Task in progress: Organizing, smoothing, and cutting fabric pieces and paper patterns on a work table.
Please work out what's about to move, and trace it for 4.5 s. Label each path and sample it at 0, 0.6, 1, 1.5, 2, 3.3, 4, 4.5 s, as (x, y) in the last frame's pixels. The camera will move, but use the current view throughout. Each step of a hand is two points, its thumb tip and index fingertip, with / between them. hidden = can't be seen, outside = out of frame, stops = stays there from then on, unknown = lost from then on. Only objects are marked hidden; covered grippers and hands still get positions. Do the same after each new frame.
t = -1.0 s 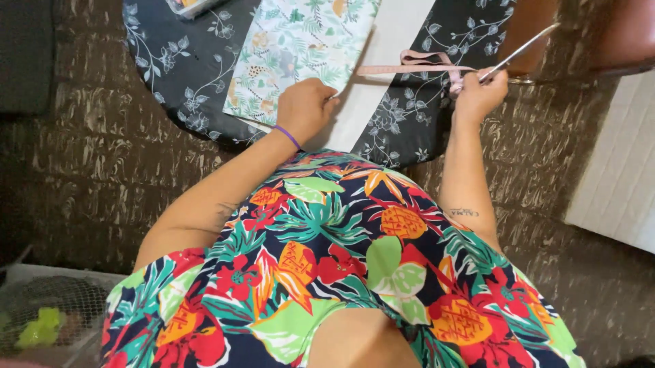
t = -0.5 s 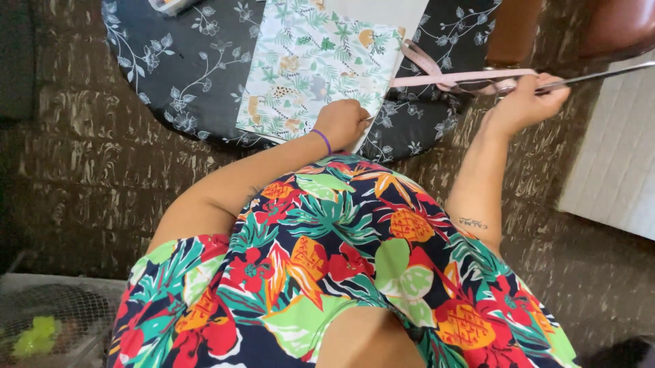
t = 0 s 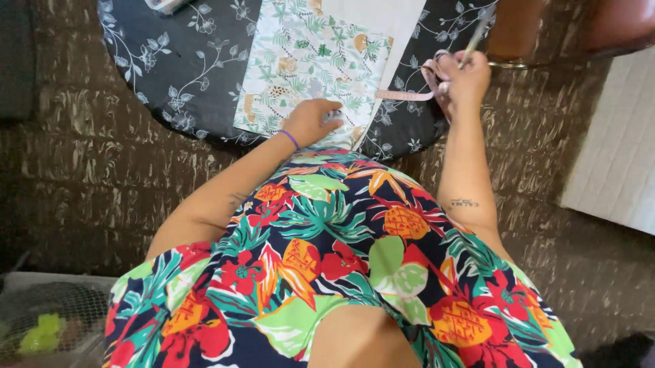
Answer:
jungle-print fabric with white reverse: (315, 72) (318, 73) (297, 69) (287, 63) (290, 63) (295, 72) (269, 78) (201, 126)
pink measuring tape: (434, 80) (438, 84) (429, 88) (424, 93) (457, 86) (478, 80) (460, 69) outside
metal scissors: (471, 49) (420, 74) (421, 78) (450, 72) (516, 69) (536, 76) (513, 55) hidden
left hand: (340, 121)/(339, 103) (261, 113)/(240, 98) (224, 93)/(214, 82) (330, 132)/(318, 103) (341, 118)/(333, 100) (264, 125)/(253, 117) (249, 140)/(237, 153) (137, 170)/(137, 175)
right hand: (445, 61)/(457, 57) (396, 98)/(422, 83) (399, 98)/(415, 93) (424, 88)/(430, 93) (481, 77)/(486, 76) (505, 71)/(509, 69) (481, 55)/(484, 45) outside

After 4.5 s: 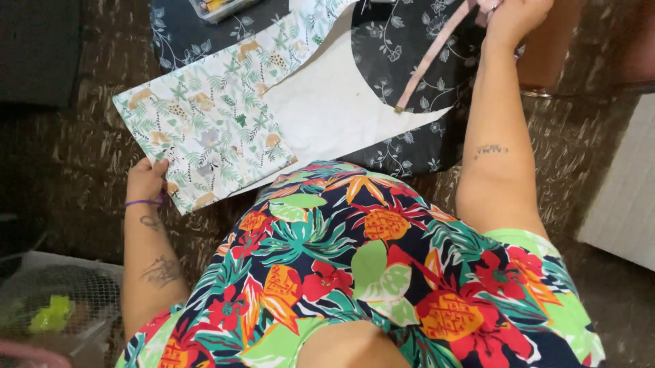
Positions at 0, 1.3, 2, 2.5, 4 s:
jungle-print fabric with white reverse: (230, 123) (216, 120) (265, 85) (315, 81) (324, 102)
pink measuring tape: (466, 12) outside (444, 1) stops
metal scissors: hidden outside (424, 52) (432, 77) (421, 77)
left hand: (166, 158)/(166, 163) (151, 163)/(155, 162) (274, 66)/(261, 72) (276, 81)/(257, 67) (317, 74)/(318, 20)
right hand: outside outside (410, 69)/(428, 80) (428, 90)/(436, 78) (370, 163)/(355, 122)

